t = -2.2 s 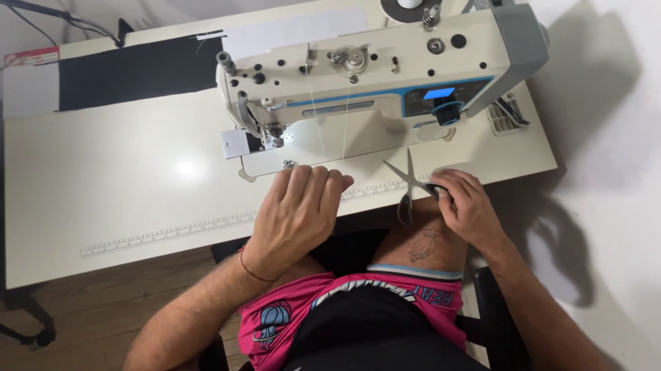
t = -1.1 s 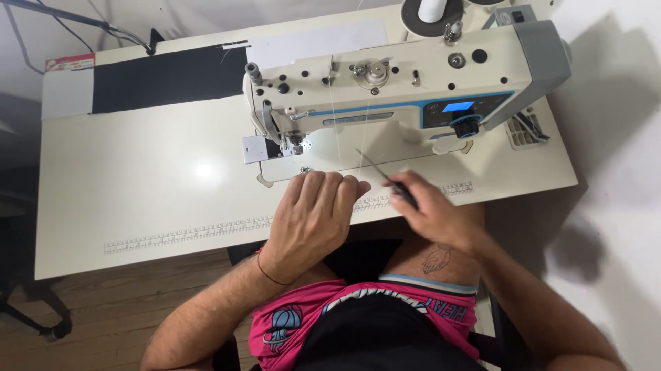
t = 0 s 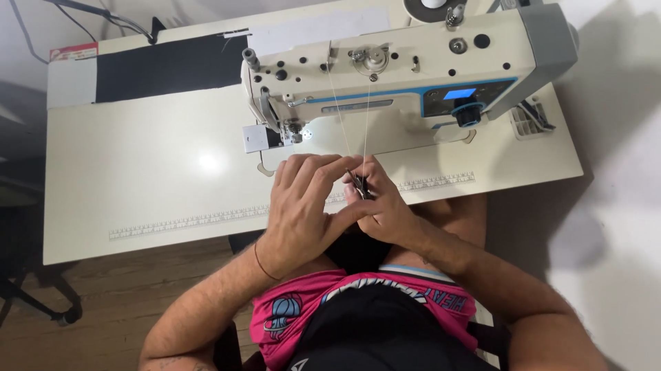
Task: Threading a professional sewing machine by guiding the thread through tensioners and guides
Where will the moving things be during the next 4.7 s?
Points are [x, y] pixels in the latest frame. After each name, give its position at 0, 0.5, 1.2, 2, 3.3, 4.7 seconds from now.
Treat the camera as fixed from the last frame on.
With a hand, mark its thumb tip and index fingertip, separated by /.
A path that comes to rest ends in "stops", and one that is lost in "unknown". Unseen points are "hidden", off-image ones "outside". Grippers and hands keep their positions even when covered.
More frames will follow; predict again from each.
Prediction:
black-handled scissors: [360, 185] [365, 205] [366, 210] [358, 217] [361, 225] [362, 231]
white sewing thread: [366, 139] [368, 144] [370, 147] [365, 157] [366, 158] [368, 161]
left hand: [376, 208]/[355, 156] [372, 195]/[367, 168] [374, 207]/[373, 179] [361, 227]/[367, 198] [365, 234]/[369, 205] [370, 238]/[372, 212]
right hand: [352, 187]/[347, 181] [348, 202]/[349, 189] [346, 206]/[354, 169] [368, 236]/[345, 217] [363, 234]/[345, 215] [369, 237]/[348, 216]

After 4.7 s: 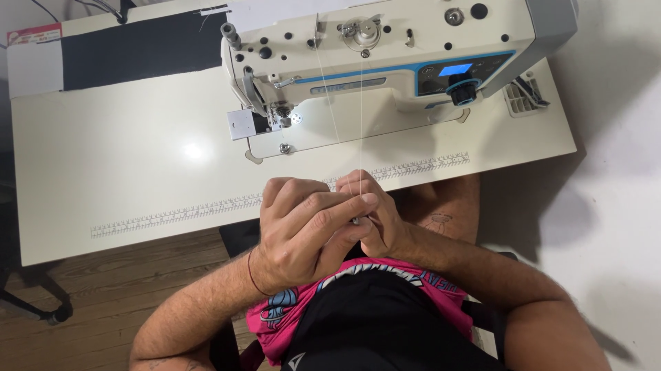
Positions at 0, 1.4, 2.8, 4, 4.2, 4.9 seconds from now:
left hand: [367, 228]/[368, 200] [366, 238]/[372, 206] [358, 248]/[368, 223] [354, 244]/[363, 221] [362, 249]/[369, 223] [369, 254]/[373, 227]
right hand: [365, 225]/[342, 204] [368, 233]/[339, 208] [361, 247]/[339, 209] [372, 243]/[339, 208] [374, 245]/[336, 207] [381, 253]/[341, 214]

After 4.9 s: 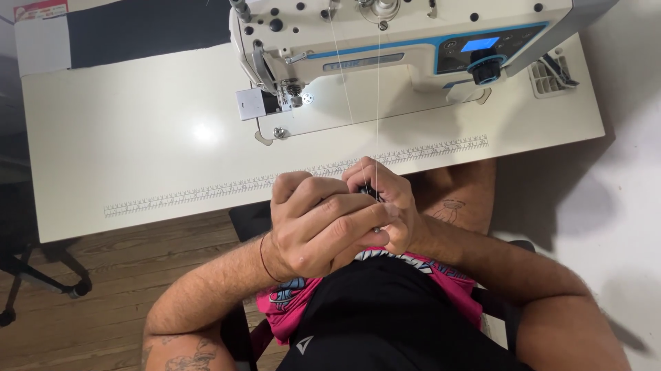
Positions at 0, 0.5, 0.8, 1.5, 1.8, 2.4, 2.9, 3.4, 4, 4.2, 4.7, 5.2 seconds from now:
black-handled scissors: [372, 204] [372, 207] [373, 208] [370, 210] [370, 210] [370, 211] [370, 212] [368, 210] [366, 211] [362, 211] [356, 218] [354, 223]
white sewing thread: [377, 134] [378, 136] [379, 136] [377, 137] [379, 137] [378, 137] [378, 137] [378, 141] [376, 146] [374, 145] [365, 151] [369, 154]
left hand: [384, 239]/[387, 210] [386, 245]/[391, 214] [387, 250]/[393, 219] [392, 260]/[399, 224] [391, 260]/[398, 226] [391, 260]/[399, 226] [385, 258]/[397, 227] [387, 259]/[396, 224] [380, 271]/[389, 234] [367, 258]/[375, 232] [311, 245]/[334, 220] [302, 245]/[326, 222]
right hand: [394, 238]/[352, 197] [393, 244]/[352, 199] [390, 251]/[352, 202] [399, 259]/[359, 202] [402, 264]/[358, 204] [400, 267]/[358, 208] [378, 251]/[359, 213] [372, 245]/[359, 211] [370, 232]/[360, 215] [365, 228]/[351, 214] [355, 222]/[342, 199] [360, 224]/[353, 200]

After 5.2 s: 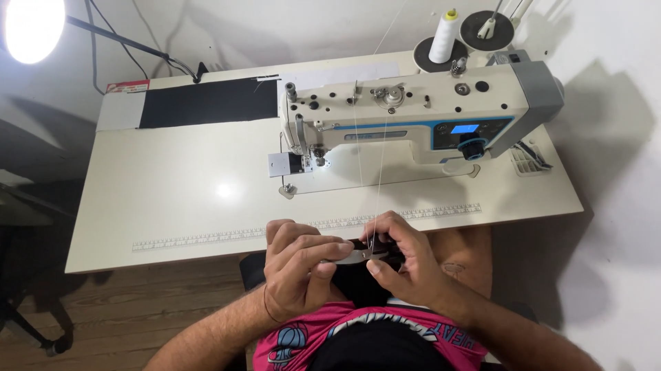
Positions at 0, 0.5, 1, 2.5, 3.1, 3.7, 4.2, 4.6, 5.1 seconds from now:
black-handled scissors: [366, 254] [374, 259] [376, 268] [374, 265] [373, 263] [372, 266] stops
left hand: [325, 261]/[344, 248] [328, 273]/[348, 258] [331, 284]/[352, 270] [328, 276]/[350, 265] [326, 274]/[350, 267] [325, 282]/[348, 272] stops
right hand: [370, 259]/[364, 240] [381, 268]/[377, 243] [384, 268]/[377, 250] [375, 269]/[379, 259] [375, 268]/[382, 259] stops

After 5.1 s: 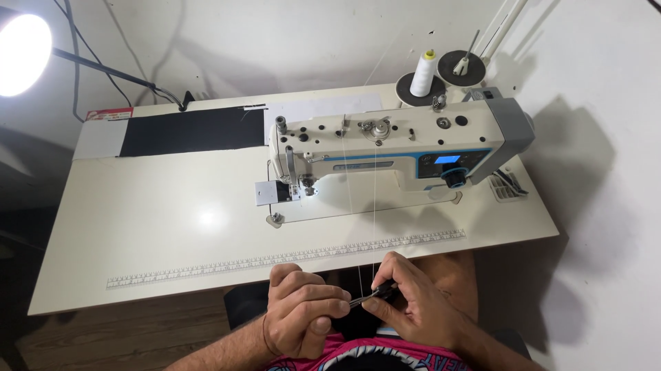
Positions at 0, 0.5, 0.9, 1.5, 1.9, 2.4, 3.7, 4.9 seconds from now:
black-handled scissors: [368, 297] [368, 296] [368, 297] [369, 299] [369, 301] [370, 301] [369, 307] [374, 308]
left hand: [323, 318]/[345, 305] [322, 317]/[345, 306] [321, 320]/[344, 309] [322, 323]/[345, 310] [321, 328]/[346, 314] [321, 331]/[346, 316] [318, 347]/[343, 329] [326, 346]/[350, 328]
right hand: [367, 301]/[377, 289] [369, 298]/[379, 288] [368, 300]/[378, 288] [369, 302]/[379, 290] [371, 304]/[380, 292] [370, 305]/[380, 293] [369, 314]/[378, 301] [375, 316]/[384, 302]

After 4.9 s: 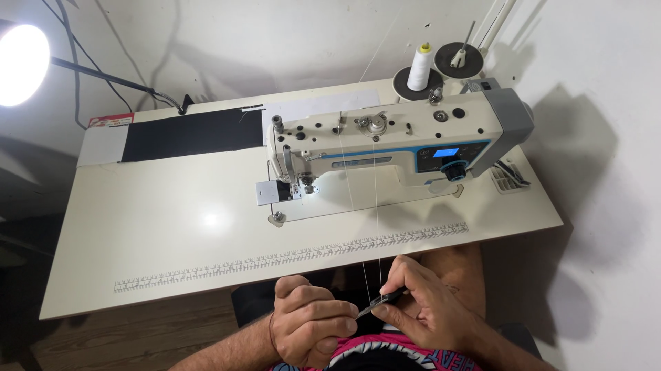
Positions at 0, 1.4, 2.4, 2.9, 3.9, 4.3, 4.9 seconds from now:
black-handled scissors: [376, 302] [384, 304] [390, 271] [407, 359] [418, 305] [519, 217] [510, 199]
white sewing thread: [378, 237] [382, 245] [380, 254] [370, 262] [378, 285] [378, 299] [370, 288]
left hand: [328, 340]/[352, 322] [337, 337]/[358, 320] [383, 310]/[370, 303] [371, 306]/[366, 301] [375, 301]/[367, 293] [370, 304]/[368, 299] [364, 293]/[364, 289]
right hand: [377, 309]/[386, 296] [387, 313]/[394, 289] [403, 300]/[400, 268] [423, 368]/[414, 357] [442, 339]/[422, 336] [519, 241]/[533, 237] [518, 211]/[523, 201]

